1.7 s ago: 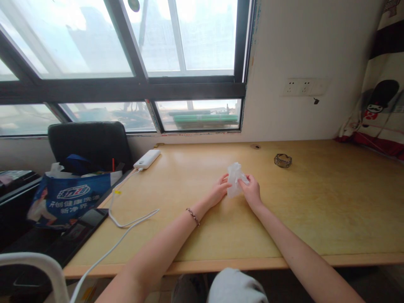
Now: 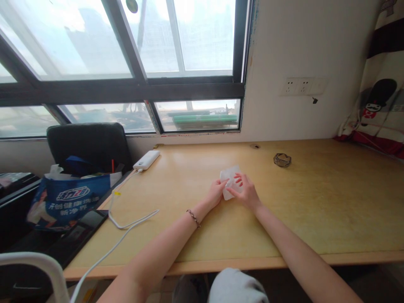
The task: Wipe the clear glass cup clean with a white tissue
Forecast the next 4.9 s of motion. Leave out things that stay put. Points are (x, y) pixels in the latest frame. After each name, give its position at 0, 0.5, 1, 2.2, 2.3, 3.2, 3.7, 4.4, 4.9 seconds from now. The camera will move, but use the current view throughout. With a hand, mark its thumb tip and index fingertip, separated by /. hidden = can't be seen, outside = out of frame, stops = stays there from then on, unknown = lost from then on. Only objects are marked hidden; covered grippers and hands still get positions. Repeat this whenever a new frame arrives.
white tissue: (231, 182) (231, 188) (234, 193) (233, 178) (233, 178) (233, 178) (235, 184) (232, 181) (235, 178)
left hand: (230, 180)/(233, 182) (233, 184)/(234, 189) (233, 184)/(233, 190) (224, 177)/(229, 174) (223, 176)/(229, 175) (230, 186)/(232, 181) (232, 187)/(235, 181) (230, 183)/(232, 182) (226, 181)/(229, 178)
right hand: (232, 188)/(235, 176) (234, 184)/(237, 176) (236, 182)/(238, 176) (241, 177)/(240, 176) (242, 177)/(239, 176) (239, 179)/(238, 178) (238, 180)/(237, 177) (242, 178)/(240, 180) (244, 180)/(242, 178)

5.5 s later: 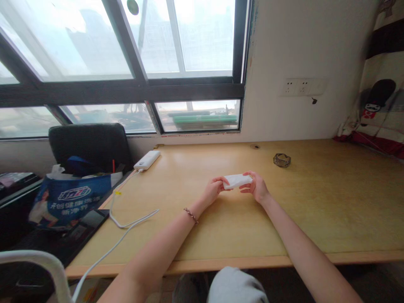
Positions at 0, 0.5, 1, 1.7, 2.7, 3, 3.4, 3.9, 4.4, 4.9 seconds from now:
white tissue: (237, 181) (245, 176) (238, 186) (239, 187) (231, 182) (234, 181) (238, 186) (239, 183) (239, 177) (239, 176)
left hand: (225, 184)/(228, 185) (228, 187)/(232, 189) (241, 198)/(247, 192) (243, 201)/(246, 193) (236, 186)/(241, 188) (238, 190)/(243, 194) (240, 196)/(245, 201) (241, 194)/(244, 198) (232, 185)/(236, 189) (231, 184)/(234, 189)
right hand: (249, 173)/(245, 175) (253, 171)/(255, 169) (242, 178)/(243, 174) (246, 175)/(248, 173) (243, 174)/(229, 184) (242, 174)/(227, 185) (248, 171)/(233, 176) (255, 167)/(239, 169) (259, 167)/(246, 165) (248, 178)/(250, 167)

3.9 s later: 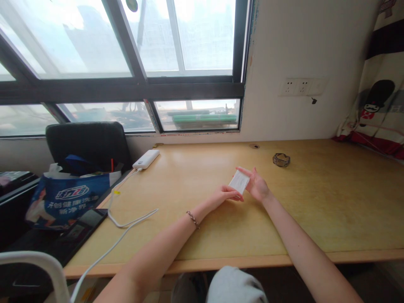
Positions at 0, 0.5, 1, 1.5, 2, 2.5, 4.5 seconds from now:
white tissue: (239, 183) (239, 177) (239, 176) (242, 180) (246, 182) (295, 192) (303, 200)
left hand: (240, 193)/(243, 198) (232, 184)/(235, 189) (230, 184)/(234, 189) (230, 185)/(233, 185) (240, 201)/(243, 201) (241, 202)/(242, 202) (235, 197)/(237, 197)
right hand: (254, 167)/(238, 168) (258, 166)/(245, 165) (248, 177)/(249, 166) (253, 176)/(254, 167) (246, 196)/(238, 189) (298, 207)/(286, 195) (238, 190)/(237, 178)

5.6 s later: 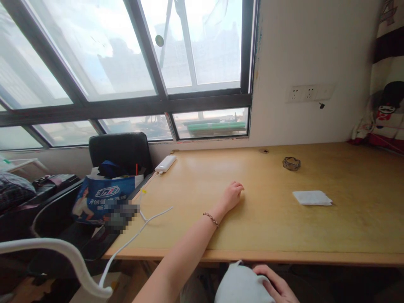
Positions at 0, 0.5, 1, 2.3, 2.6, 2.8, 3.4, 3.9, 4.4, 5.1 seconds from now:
white tissue: (312, 198) (312, 198) (312, 198) (255, 176) (250, 179) (244, 180) (235, 185) stops
shallow clear glass cup: (291, 163) (291, 163) (291, 163) (291, 163) (291, 163) (291, 163) (291, 163) (292, 162) (273, 160) (192, 163)
left hand: (240, 190)/(246, 191) (240, 191)/(245, 193) (241, 192)/(246, 194) (238, 189)/(243, 189) (238, 189)/(243, 189) (240, 185)/(245, 184) (298, 170)/(302, 164) (297, 172)/(297, 162) (275, 166)/(274, 164) (193, 170)/(194, 168)

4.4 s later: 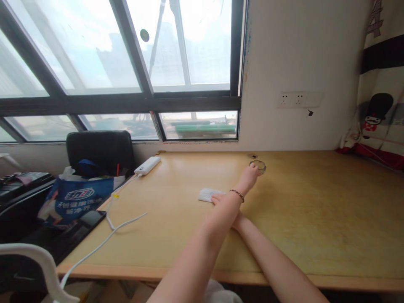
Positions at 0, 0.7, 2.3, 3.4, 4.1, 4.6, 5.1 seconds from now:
white tissue: (210, 195) (208, 196) (208, 195) (187, 194) (157, 197) stops
shallow clear glass cup: (258, 167) (173, 168) stops
left hand: (259, 174)/(257, 172) (173, 175)/(175, 173) (177, 174)/(178, 167) (200, 207)/(202, 198) (166, 205)/(171, 199) (220, 188)/(221, 187) (222, 188)/(223, 195)
right hand: (214, 207)/(209, 200) (216, 205)/(212, 199) (216, 206)/(212, 199) (236, 191)/(236, 199) (235, 191)/(235, 199) (235, 190)/(235, 199) (224, 191)/(223, 200)

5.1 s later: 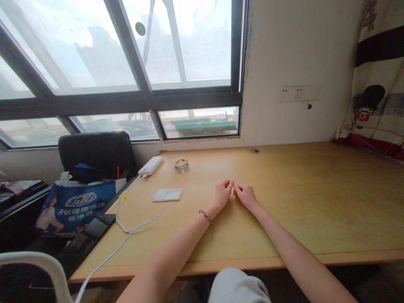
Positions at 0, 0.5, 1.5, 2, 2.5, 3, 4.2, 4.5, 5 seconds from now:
white tissue: (168, 195) (168, 195) (168, 195) (168, 195) (168, 195) (168, 195) (233, 183) (231, 183) (235, 180)
left hand: (233, 182)/(234, 189) (232, 181)/(233, 188) (234, 182)/(235, 188) (233, 183)/(235, 188) (234, 184)/(235, 189) (233, 188)/(234, 192) (231, 194)/(234, 188) (229, 191)/(230, 191) (230, 185)/(233, 189)
right hand: (235, 185)/(234, 194) (233, 183)/(232, 193) (234, 183)/(232, 192) (235, 184)/(233, 192) (234, 185)/(233, 192) (239, 182)/(238, 185) (243, 181)/(242, 182) (244, 181)/(243, 182) (232, 184)/(230, 185)

